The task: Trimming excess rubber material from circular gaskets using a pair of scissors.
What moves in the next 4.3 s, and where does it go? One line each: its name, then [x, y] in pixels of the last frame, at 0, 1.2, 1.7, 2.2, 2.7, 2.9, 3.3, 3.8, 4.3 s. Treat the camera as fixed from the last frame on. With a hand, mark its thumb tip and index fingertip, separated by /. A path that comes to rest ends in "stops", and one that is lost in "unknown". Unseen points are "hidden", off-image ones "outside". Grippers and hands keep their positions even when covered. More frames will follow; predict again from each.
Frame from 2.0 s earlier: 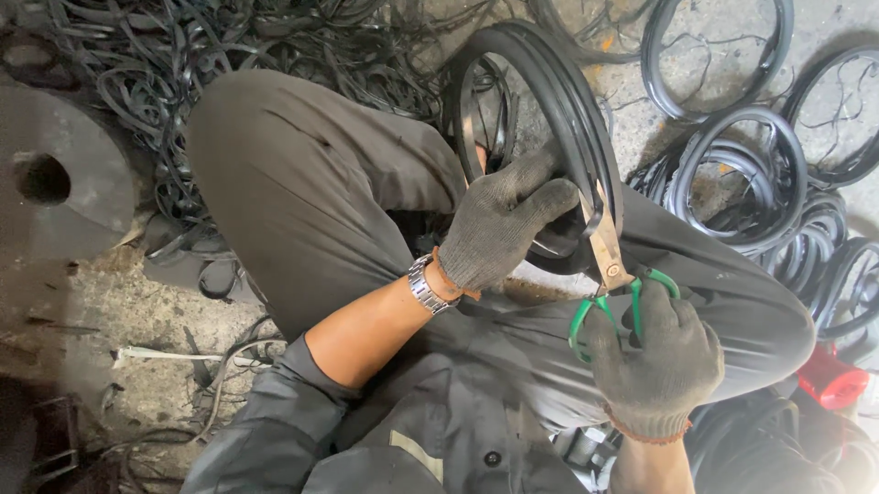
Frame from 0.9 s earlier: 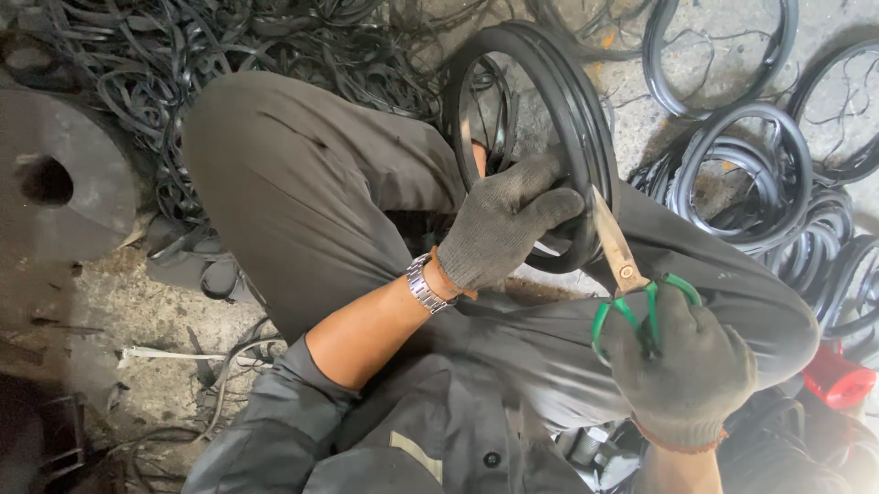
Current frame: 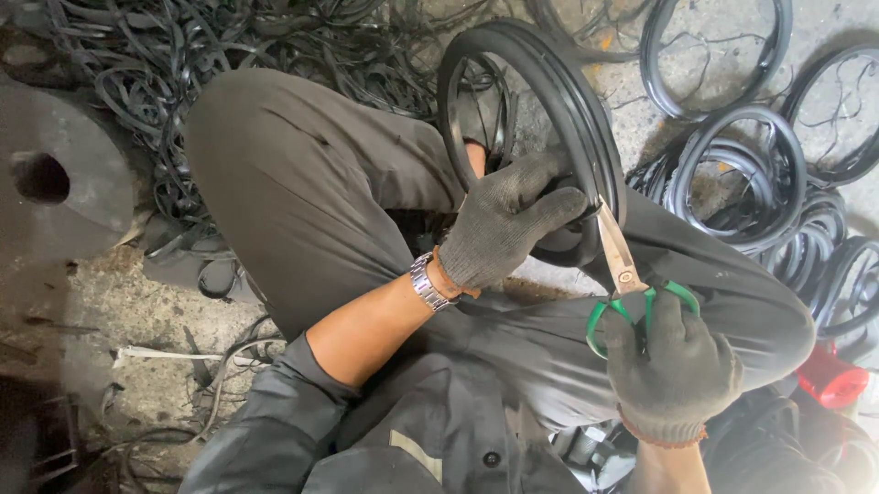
black rubber ring gasket: [533, 143] [546, 145] [541, 143] [545, 152] [551, 144] [551, 145] [548, 143] [544, 148] [543, 159]
green-handled scissors: [629, 284] [626, 265] [629, 266] [632, 273] [633, 263] [632, 262] [638, 265] [682, 273] [656, 282]
left hand: [579, 202]/[585, 172] [581, 204]/[589, 163] [580, 206]/[590, 171] [577, 215]/[583, 141] [586, 231]/[602, 174] [585, 231]/[597, 171] [588, 230]/[597, 190] [580, 214]/[601, 182] [572, 195]/[589, 163]
right hand: [602, 311]/[657, 297] [596, 289]/[661, 272] [602, 298]/[658, 270] [607, 304]/[664, 275] [601, 295]/[666, 279] [602, 297]/[667, 277] [613, 304]/[668, 284] [657, 306]/[679, 281] [642, 312]/[680, 287]

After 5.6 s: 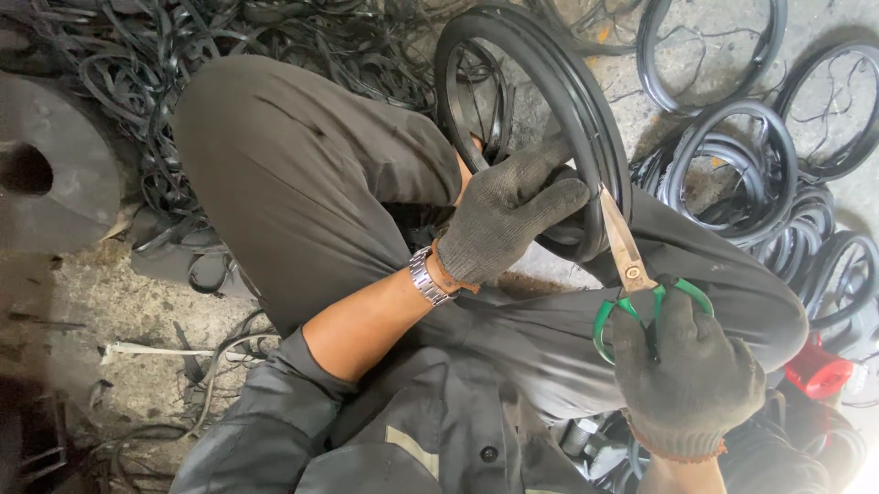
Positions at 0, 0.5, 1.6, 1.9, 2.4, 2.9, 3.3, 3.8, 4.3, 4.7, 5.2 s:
black rubber ring gasket: [533, 134] [545, 142] [541, 148] [536, 143] [537, 144] [544, 154] [542, 142] [540, 142] [544, 144] [545, 149] [551, 152]
green-handled scissors: [636, 280] [644, 262] [629, 276] [632, 277] [644, 276] [636, 279] [631, 272] [629, 273] [630, 272] [653, 272] [639, 285]
left hand: [578, 191]/[584, 139] [585, 213]/[596, 169] [576, 203]/[590, 163] [575, 205]/[584, 162] [576, 207]/[592, 167] [581, 211]/[593, 181] [582, 214]/[590, 163] [580, 213]/[589, 156] [582, 219]/[588, 172] [586, 223]/[599, 177] [578, 201]/[588, 164]
right hand: [614, 308]/[670, 291] [625, 299]/[684, 277] [603, 309]/[662, 284] [610, 305]/[664, 280] [630, 312]/[671, 295] [618, 313]/[670, 284] [611, 307]/[664, 275] [599, 307]/[662, 280] [604, 305]/[667, 276] [632, 308]/[667, 293] [624, 315]/[672, 286]

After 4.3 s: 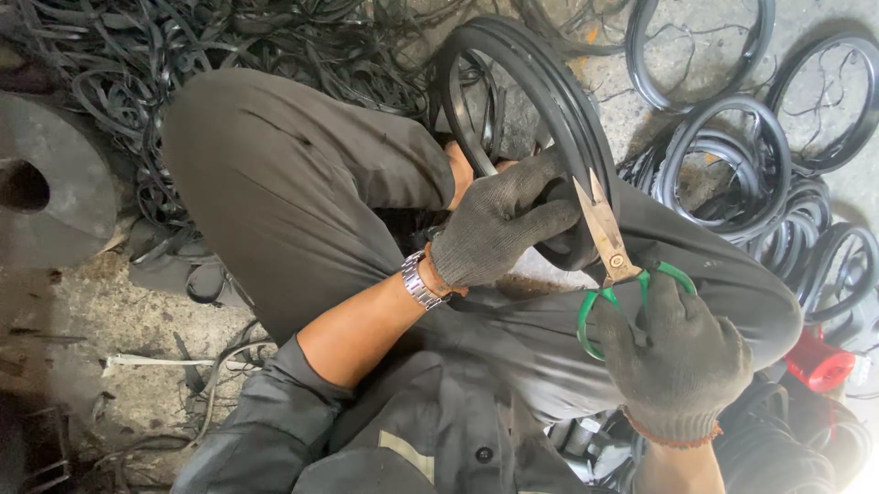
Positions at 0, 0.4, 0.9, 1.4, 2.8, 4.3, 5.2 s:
green-handled scissors: [619, 268] [642, 267] [629, 281] stops
left hand: [568, 217]/[572, 170] [572, 221]/[583, 174] [563, 200]/[573, 161] [562, 193]/[576, 158] [562, 195]/[575, 141] [569, 202]/[570, 144] [569, 214]/[582, 174]
right hand: [594, 302]/[656, 271] [623, 304]/[657, 287] [616, 311]/[662, 281] [602, 301]/[650, 279] [601, 304]/[652, 283] [601, 301]/[655, 280] [606, 312]/[658, 281]

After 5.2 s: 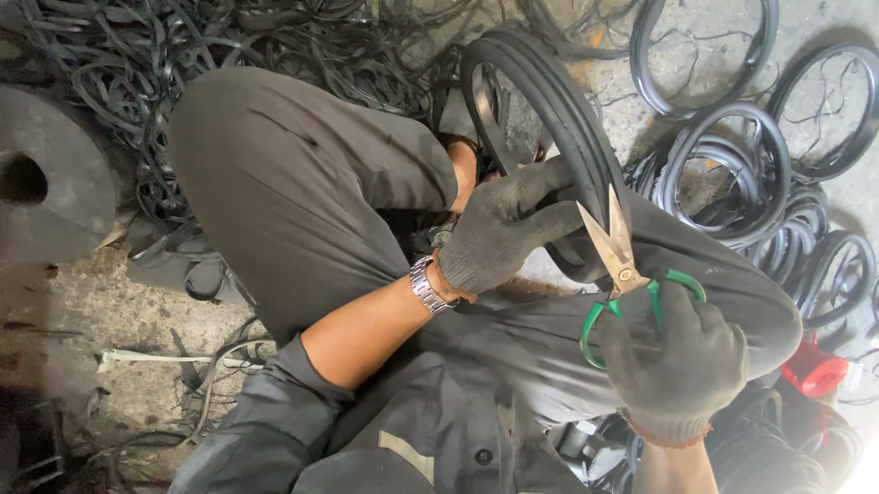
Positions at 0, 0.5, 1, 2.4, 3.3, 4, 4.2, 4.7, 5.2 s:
green-handled scissors: [628, 281] [627, 272] [654, 276] [659, 274] [627, 269] [621, 271] [624, 265] [626, 264] [640, 262]
left hand: [573, 217]/[586, 177] [574, 219]/[583, 176] [579, 223]/[588, 155] [565, 209]/[584, 163] [574, 221]/[583, 168] [572, 223]/[585, 174] [575, 226]/[582, 170] [578, 226]/[587, 178] [578, 226]/[588, 183]
right hand: [607, 315]/[660, 285] [606, 307]/[660, 277] [639, 308]/[677, 280] [647, 307]/[671, 291] [604, 302]/[662, 274] [599, 307]/[657, 271] [597, 306]/[657, 269] [601, 307]/[659, 276] [623, 299]/[667, 274]

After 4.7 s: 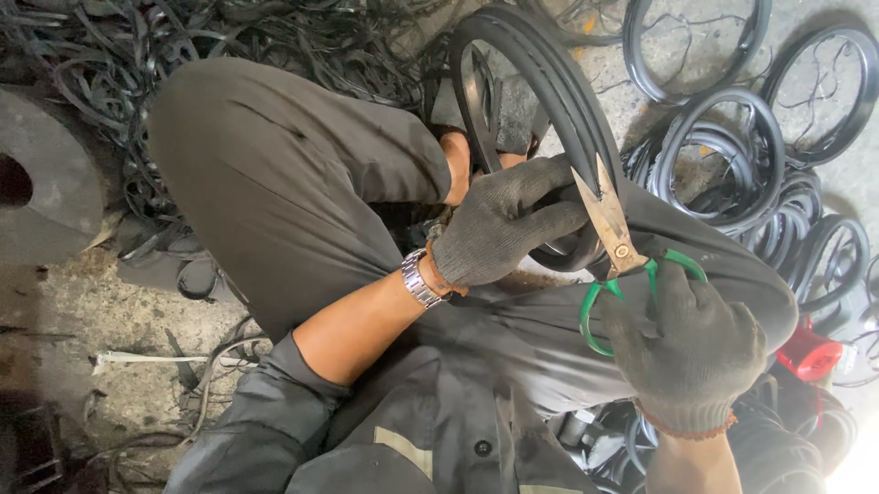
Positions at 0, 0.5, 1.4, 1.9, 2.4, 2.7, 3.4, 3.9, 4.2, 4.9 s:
green-handled scissors: [625, 258] [639, 256] [633, 275] [632, 270] [639, 257] [689, 245] [626, 256] [630, 256] [638, 257] [628, 251]
left hand: [576, 220]/[585, 170] [576, 220]/[586, 175] [566, 195]/[575, 134] [566, 194]/[569, 134] [580, 214]/[597, 167] [573, 210]/[588, 176] [569, 213]/[571, 155] [567, 209]/[570, 153] [568, 216]/[574, 162] [575, 211]/[584, 152]
right hand: [600, 302]/[657, 269] [621, 293]/[666, 267] [611, 303]/[659, 281] [612, 301]/[666, 277] [626, 292]/[678, 275] [675, 285]/[690, 273] [606, 295]/[660, 261] [609, 294]/[665, 267] [621, 297]/[677, 263] [607, 293]/[669, 255]

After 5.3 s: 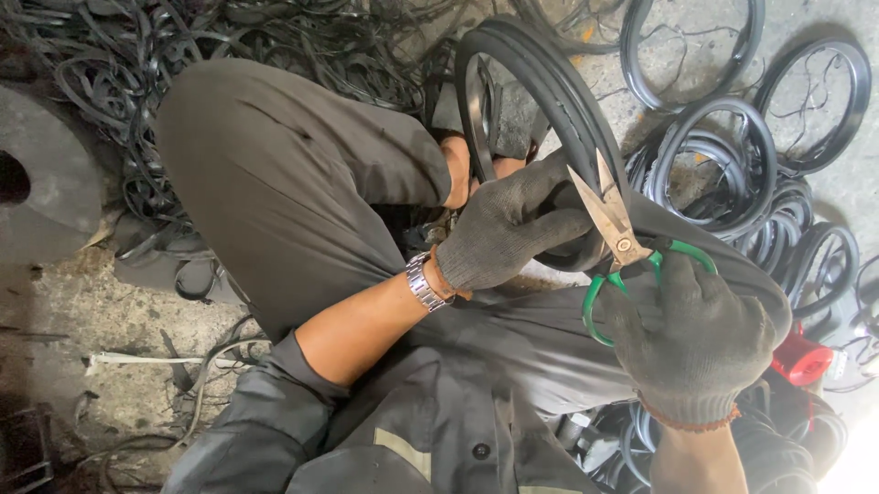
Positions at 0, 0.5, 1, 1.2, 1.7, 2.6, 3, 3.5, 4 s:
green-handled scissors: [628, 252] [630, 258] [622, 258] [622, 256] [682, 259] [623, 259] [622, 256] [620, 257] [636, 257]
left hand: [581, 226]/[595, 174] [584, 232]/[591, 170] [579, 231]/[588, 179] [575, 228]/[585, 174] [579, 237]/[592, 172] [577, 223]/[588, 168] [581, 231]/[590, 198] [583, 232]/[590, 183] [576, 237]/[586, 180]
right hand: [603, 290]/[665, 265] [601, 293]/[664, 269] [597, 297]/[655, 268] [598, 297]/[657, 269] [662, 290]/[680, 286] [603, 297]/[659, 262] [598, 292]/[657, 264] [596, 298]/[656, 267] [615, 293]/[667, 275]

